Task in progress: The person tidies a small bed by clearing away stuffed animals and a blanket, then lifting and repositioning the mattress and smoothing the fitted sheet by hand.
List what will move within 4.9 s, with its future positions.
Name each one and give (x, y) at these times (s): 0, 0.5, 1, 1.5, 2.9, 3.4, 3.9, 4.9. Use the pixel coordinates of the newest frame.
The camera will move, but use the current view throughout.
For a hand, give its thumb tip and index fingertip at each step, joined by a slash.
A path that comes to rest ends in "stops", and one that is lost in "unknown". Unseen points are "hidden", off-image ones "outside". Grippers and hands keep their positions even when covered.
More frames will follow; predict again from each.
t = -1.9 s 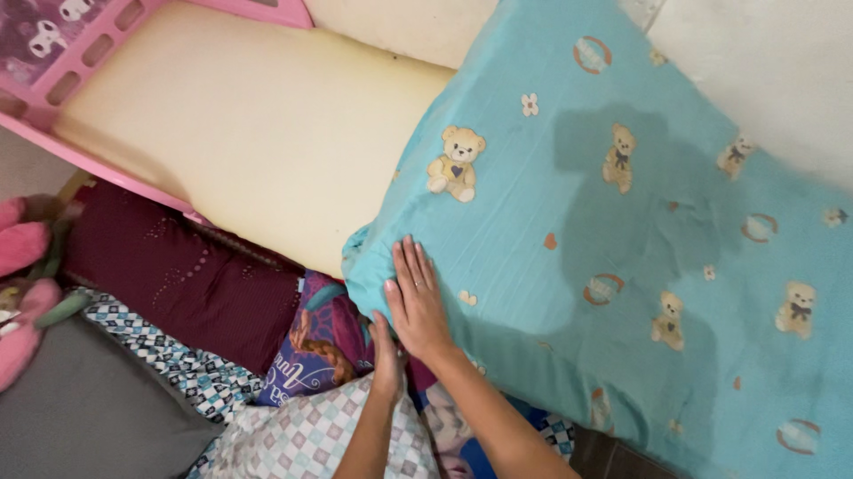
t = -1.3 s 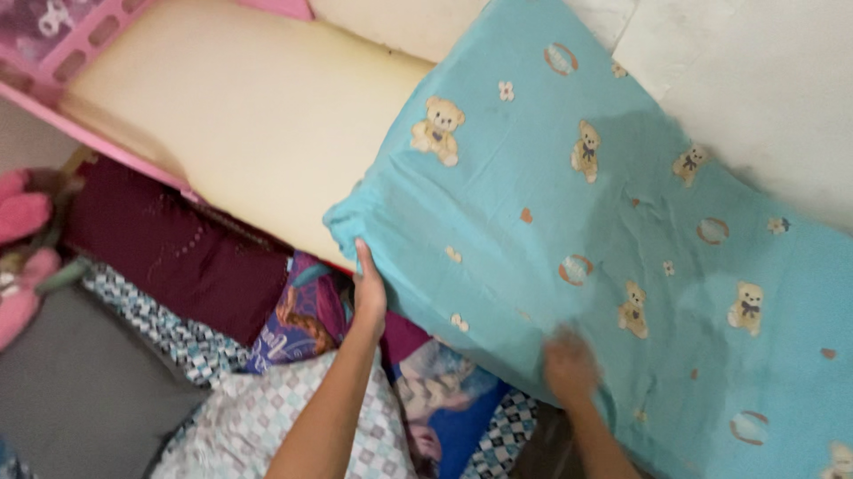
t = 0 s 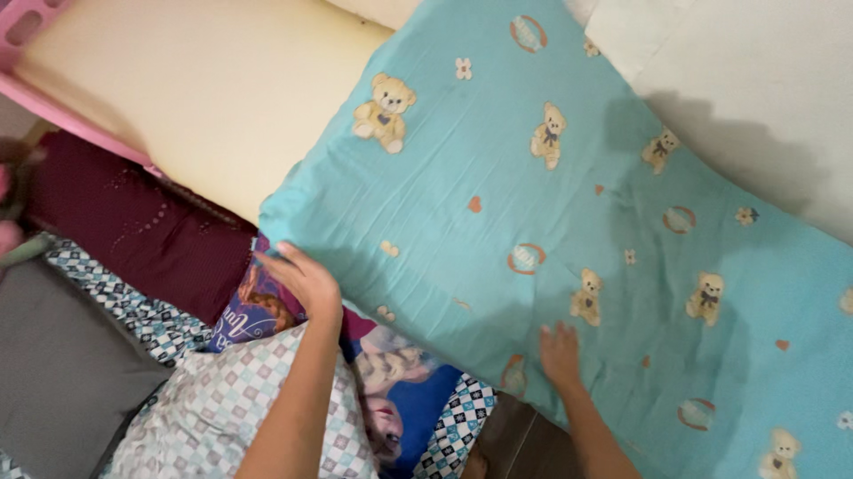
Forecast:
mattress with teal teddy bear sheet: (604, 266) (668, 284) (651, 306) (625, 333) (640, 371) (642, 370) (621, 314) (640, 314)
left hand: (288, 237)/(259, 243) (452, 246)/(442, 231) (453, 255)/(463, 233) (502, 262)/(507, 225) (540, 348)/(554, 323) (532, 280)/(548, 254) (515, 231)/(531, 207) (524, 205)/(534, 183)
right hand: (539, 323)/(559, 310) (497, 316)/(516, 292) (489, 283)/(506, 260) (545, 320)/(557, 315) outside/(608, 477) (496, 328)/(518, 307) (573, 358)/(596, 362) (584, 283)/(605, 272)

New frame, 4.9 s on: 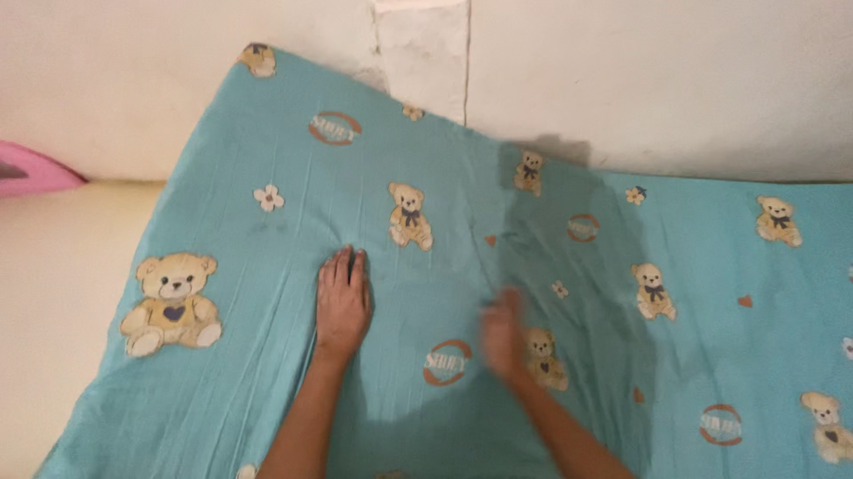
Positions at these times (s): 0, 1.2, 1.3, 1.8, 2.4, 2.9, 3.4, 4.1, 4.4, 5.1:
mattress with teal teddy bear sheet: (538, 309) (563, 337) (560, 341) (567, 339) (563, 331) (553, 323) (541, 307) (546, 337) (548, 338) (519, 333)
left hand: (362, 278)/(357, 252) (389, 247)/(377, 217) (390, 250)/(379, 217) (392, 250)/(383, 217) (390, 245)/(382, 213) (391, 244)/(380, 213) (390, 239)/(382, 208) (391, 237)/(376, 206) (404, 250)/(372, 208) (451, 351)/(441, 320)
right hand: (477, 314)/(488, 290) (413, 263)/(413, 236) (443, 261)/(441, 247) (502, 264)/(516, 253) (515, 257)/(525, 242) (409, 216)/(411, 192) (460, 196)/(470, 179) (488, 258)/(493, 257) (454, 292)/(460, 266) (452, 349)/(454, 320)

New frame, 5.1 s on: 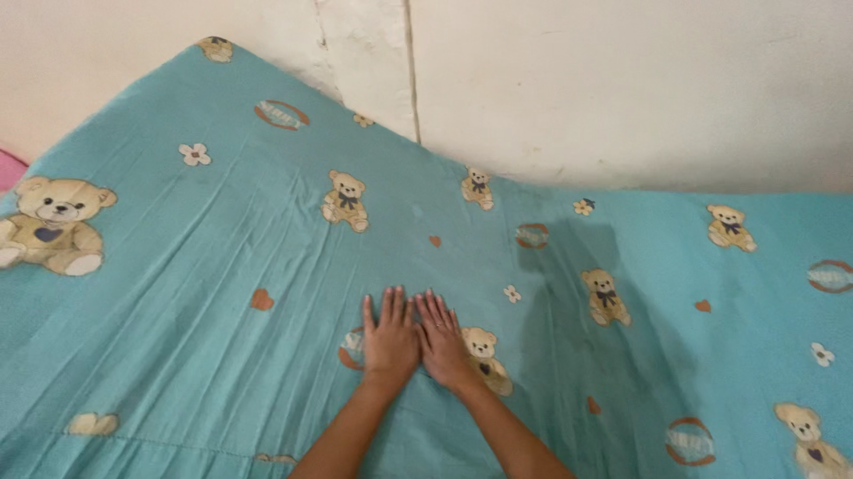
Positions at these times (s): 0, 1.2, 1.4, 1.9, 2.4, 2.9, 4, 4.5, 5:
mattress with teal teddy bear sheet: (486, 313) (466, 309) (452, 311) (466, 302) (472, 300) (456, 307) (454, 325) (494, 280) (500, 285)
left hand: (417, 324)/(409, 294) (408, 333)/(396, 304) (449, 338)/(434, 303) (517, 362)/(513, 321) (389, 364)/(375, 327) (383, 379)/(366, 344) (423, 445)/(403, 406) (454, 265)/(448, 234) (433, 215)/(425, 186)
right hand: (418, 325)/(423, 297) (493, 291)/(513, 268) (530, 315)/(554, 289) (644, 382)/(676, 357) (397, 407)/(412, 365) (549, 395)/(573, 376) (456, 453)/(465, 409) (481, 289)/(491, 265) (498, 238)/(503, 217)

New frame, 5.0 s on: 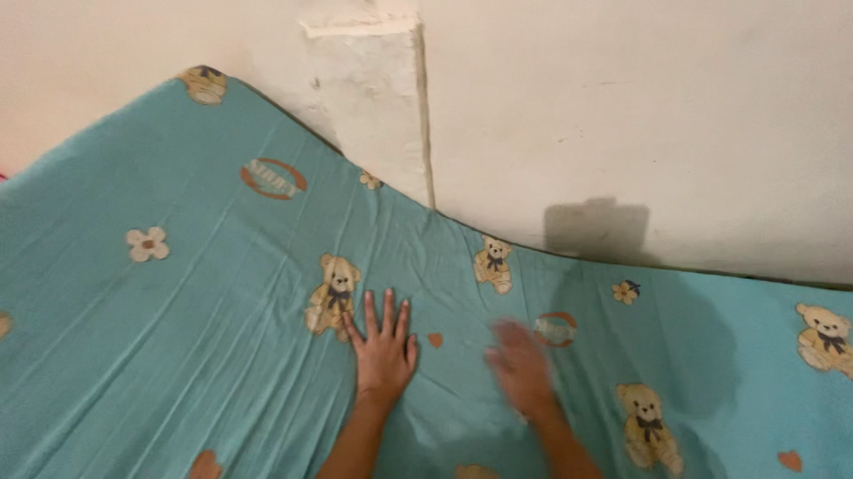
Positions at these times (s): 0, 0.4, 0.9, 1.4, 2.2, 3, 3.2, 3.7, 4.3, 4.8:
mattress with teal teddy bear sheet: (490, 428) (494, 420) (469, 401) (460, 421) (477, 431) (473, 388) (472, 391) (470, 397) (446, 406) (452, 416)
left hand: (411, 335)/(404, 298) (412, 331)/(408, 294) (381, 340)/(381, 300) (381, 348)/(379, 311) (381, 351)/(384, 317) (386, 392)/(371, 356) (380, 400)/(371, 364) (374, 407)/(373, 371) (351, 456)/(348, 413) (378, 471)/(360, 422)
right hand: (492, 355)/(498, 327) (537, 294)/(548, 286) (496, 271)/(507, 245) (601, 295)/(630, 288) (741, 374)/(780, 356) (561, 380)/(565, 363) (676, 410)/(707, 395) (385, 415)/(399, 381) (403, 437)/(412, 404) outside

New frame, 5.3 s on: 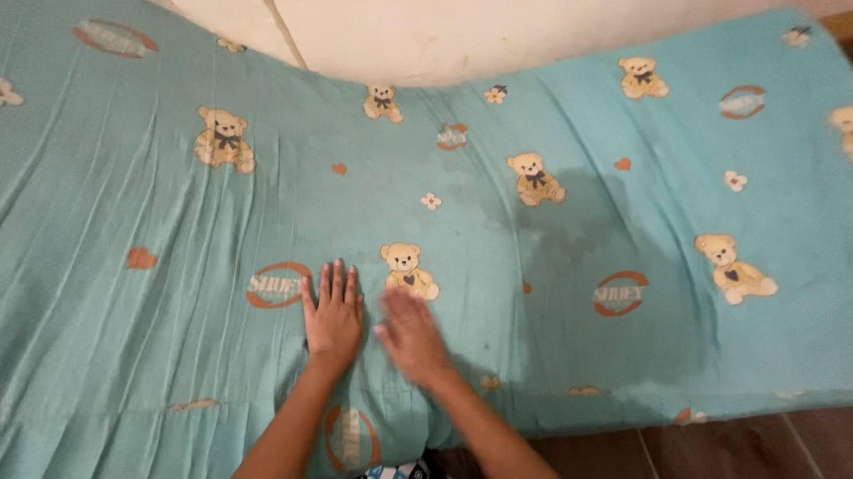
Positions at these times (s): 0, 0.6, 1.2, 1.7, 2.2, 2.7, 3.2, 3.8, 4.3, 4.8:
mattress with teal teddy bear sheet: (409, 224) (415, 228) (423, 227) (412, 233) (324, 267) (304, 263) (327, 276) (322, 262) (355, 249) (363, 239)
left hand: (359, 297)/(350, 265) (370, 325)/(354, 289) (360, 336)/(365, 300) (406, 345)/(400, 304) (509, 354)/(490, 312) (464, 360)/(451, 317) (489, 363)/(475, 321) (473, 360)/(461, 322) (482, 238)/(467, 204) (489, 216)/(456, 186)
right hand: (378, 328)/(384, 294) (597, 316)/(610, 284) (392, 404)/(393, 358) (646, 390)/(667, 357) (538, 380)/(545, 341) (720, 396)/(766, 373) (505, 355)/(499, 318) (592, 279)/(610, 251) (592, 238)/(606, 213) (660, 222)/(691, 199)

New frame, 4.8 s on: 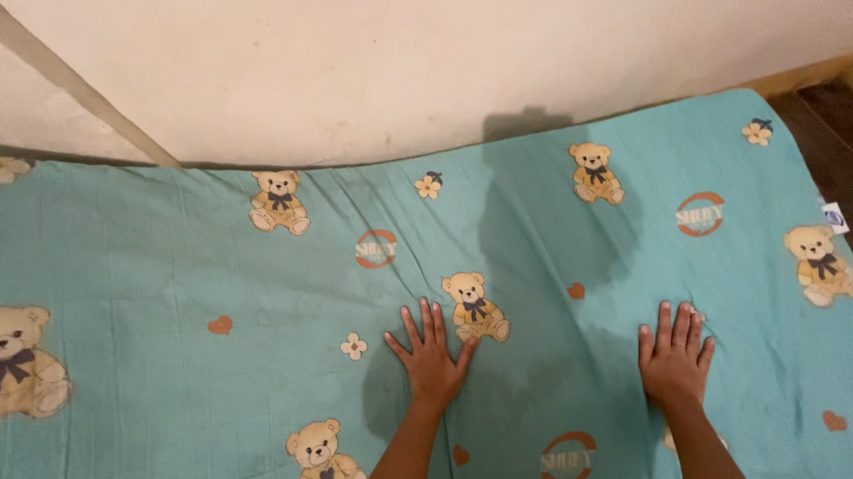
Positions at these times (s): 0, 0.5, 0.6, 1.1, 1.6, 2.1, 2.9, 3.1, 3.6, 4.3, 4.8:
mattress with teal teddy bear sheet: (325, 381) (334, 372) (333, 378) (286, 391) (302, 382) (295, 376) (316, 366) (305, 378) (311, 379) (273, 410) (265, 428)
left hand: (473, 339)/(432, 305) (484, 339)/(446, 302) (483, 342)/(445, 304) (451, 341)/(409, 301) (462, 336)/(421, 298) (458, 338)/(416, 299) (419, 306)/(410, 299) (409, 313)/(390, 315) (356, 322)/(350, 325) (417, 313)/(381, 283) (409, 328)/(371, 299)
right hand: (645, 331)/(669, 303) (658, 340)/(683, 316) (653, 335)/(676, 312) (450, 286)/(446, 271) (671, 227)/(683, 207) (493, 255)/(492, 224) (570, 297)/(580, 265) (477, 311)/(484, 276) (448, 314)/(453, 279) (492, 279)/(490, 247) (379, 277)/(380, 235)

